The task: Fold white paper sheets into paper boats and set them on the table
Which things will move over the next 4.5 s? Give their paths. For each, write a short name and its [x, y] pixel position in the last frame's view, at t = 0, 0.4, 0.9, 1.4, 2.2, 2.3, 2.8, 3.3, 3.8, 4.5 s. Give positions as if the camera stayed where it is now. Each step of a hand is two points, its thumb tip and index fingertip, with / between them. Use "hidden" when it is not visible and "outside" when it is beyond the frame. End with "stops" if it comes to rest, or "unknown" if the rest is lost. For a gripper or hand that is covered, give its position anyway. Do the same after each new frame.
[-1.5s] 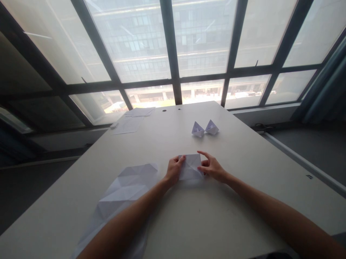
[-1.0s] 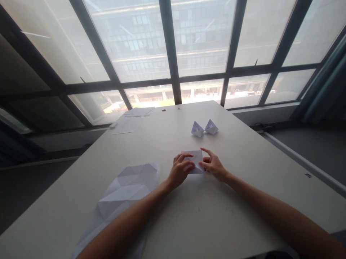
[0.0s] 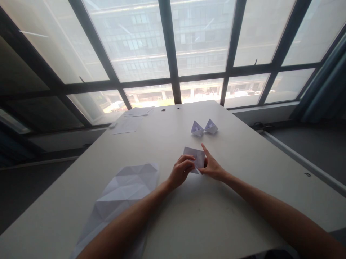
partly folded white paper boat: [195, 160] [193, 161] [196, 158] [196, 159] [192, 159] [194, 161] [199, 170] [199, 174] [199, 177] [199, 178]
left hand: [194, 166]/[195, 168] [193, 164]/[192, 163] [195, 166]/[193, 157] [190, 162]/[192, 162] [189, 159]/[188, 159] [189, 159]/[188, 159] [195, 165]/[194, 159] [194, 165]/[193, 160] [197, 168]/[196, 166] [194, 165]/[194, 167]
right hand: [197, 171]/[203, 145] [198, 163]/[200, 148] [202, 158]/[202, 147] [202, 160]/[200, 154] [205, 154]/[201, 158] [204, 155]/[201, 157] [202, 158]/[201, 162] [198, 162]/[199, 165] [197, 163]/[199, 168] [197, 164]/[200, 168]

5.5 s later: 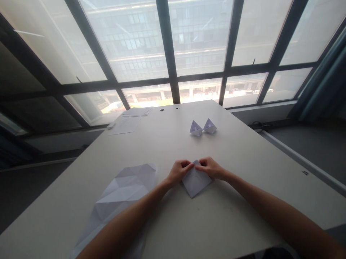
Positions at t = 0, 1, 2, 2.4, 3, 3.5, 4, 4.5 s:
partly folded white paper boat: [196, 180] [197, 180] [195, 159] [193, 162] [195, 168] [197, 169] [197, 171] [195, 171]
left hand: [195, 164]/[194, 169] [194, 165]/[191, 173] [188, 161]/[191, 159] [186, 167]/[192, 158] [193, 171]/[195, 159] [194, 173]/[195, 159] [195, 177]/[197, 161] [197, 177]/[196, 161]
right hand: [195, 167]/[200, 171] [197, 162]/[203, 167] [203, 160]/[199, 159] [194, 173]/[193, 174] [197, 167]/[194, 157] [202, 166]/[194, 155] [201, 165]/[193, 158] [195, 165]/[191, 157]

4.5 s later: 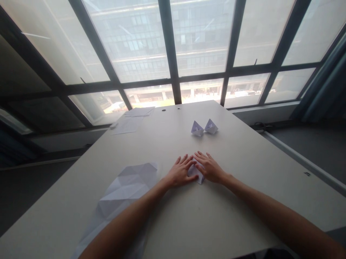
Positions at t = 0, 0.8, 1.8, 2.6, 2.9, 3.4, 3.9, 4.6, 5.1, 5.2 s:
left hand: [197, 177]/[197, 161] [188, 167]/[191, 157] [197, 177]/[197, 160] [195, 172]/[193, 158] [189, 164]/[187, 154] [196, 178]/[200, 163] [196, 175]/[200, 165] [191, 167]/[196, 164] [192, 169]/[196, 169] [192, 169]/[194, 169]
right hand: [196, 165]/[192, 156] [199, 169]/[195, 159] [201, 166]/[198, 156] [200, 169]/[198, 157] [199, 169]/[197, 157] [200, 168]/[197, 157] [201, 169]/[196, 157] [199, 169]/[193, 163] [199, 166]/[196, 167] [199, 166]/[197, 168]

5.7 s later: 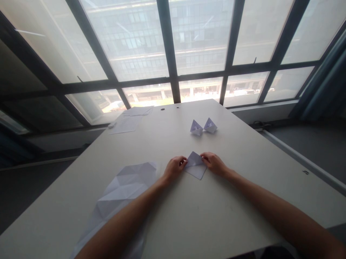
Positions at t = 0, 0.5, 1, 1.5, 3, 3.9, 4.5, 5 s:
left hand: [187, 162]/[188, 161] [194, 171]/[198, 160] [196, 173]/[198, 160] [196, 173]/[199, 160] [194, 169]/[195, 158] [194, 170]/[196, 159] [193, 167]/[196, 162] [194, 169]/[194, 163]
right hand: [202, 159]/[199, 158] [201, 159]/[202, 159] [205, 158]/[207, 161] [197, 164]/[194, 156] [198, 167]/[199, 155] [201, 163]/[197, 159] [199, 164]/[196, 168] [197, 167]/[192, 168]

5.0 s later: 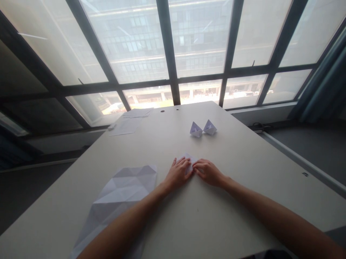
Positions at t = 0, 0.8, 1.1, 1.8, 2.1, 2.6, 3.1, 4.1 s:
left hand: [193, 171]/[193, 165] [186, 168]/[193, 164] [191, 168]/[193, 166] [192, 169]/[194, 162] [190, 168]/[188, 160] [189, 169]/[184, 161] [186, 164]/[186, 158] [187, 159]/[187, 160]
right hand: [196, 170]/[191, 170] [195, 171]/[194, 173] [195, 170]/[192, 170] [198, 165]/[196, 162] [199, 164]/[199, 157] [199, 164]/[200, 161] [200, 163]/[199, 160] [203, 155]/[203, 155]

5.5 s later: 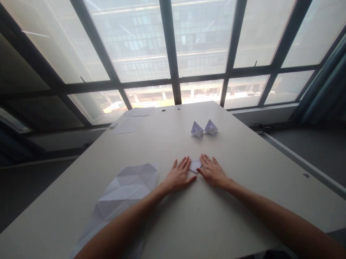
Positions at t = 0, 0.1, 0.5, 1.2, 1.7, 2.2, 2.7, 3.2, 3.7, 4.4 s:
partly folded white paper boat: [195, 166] [195, 166] [193, 165] [193, 165] [193, 169] [194, 176] [192, 174] [188, 166] [187, 161] [188, 166]
left hand: [196, 177]/[193, 160] [195, 176]/[190, 160] [188, 168]/[179, 158] [188, 166]/[187, 159] [190, 164]/[190, 160] [193, 165]/[194, 165] [188, 158]/[190, 160] [188, 159]/[189, 160] [182, 155]/[183, 155] [182, 155]/[183, 156]
right hand: [197, 169]/[199, 157] [198, 168]/[201, 157] [199, 168]/[202, 156] [198, 168]/[201, 157] [198, 164]/[198, 164] [194, 170]/[197, 175] [193, 169]/[197, 175] [194, 166]/[200, 174] stops

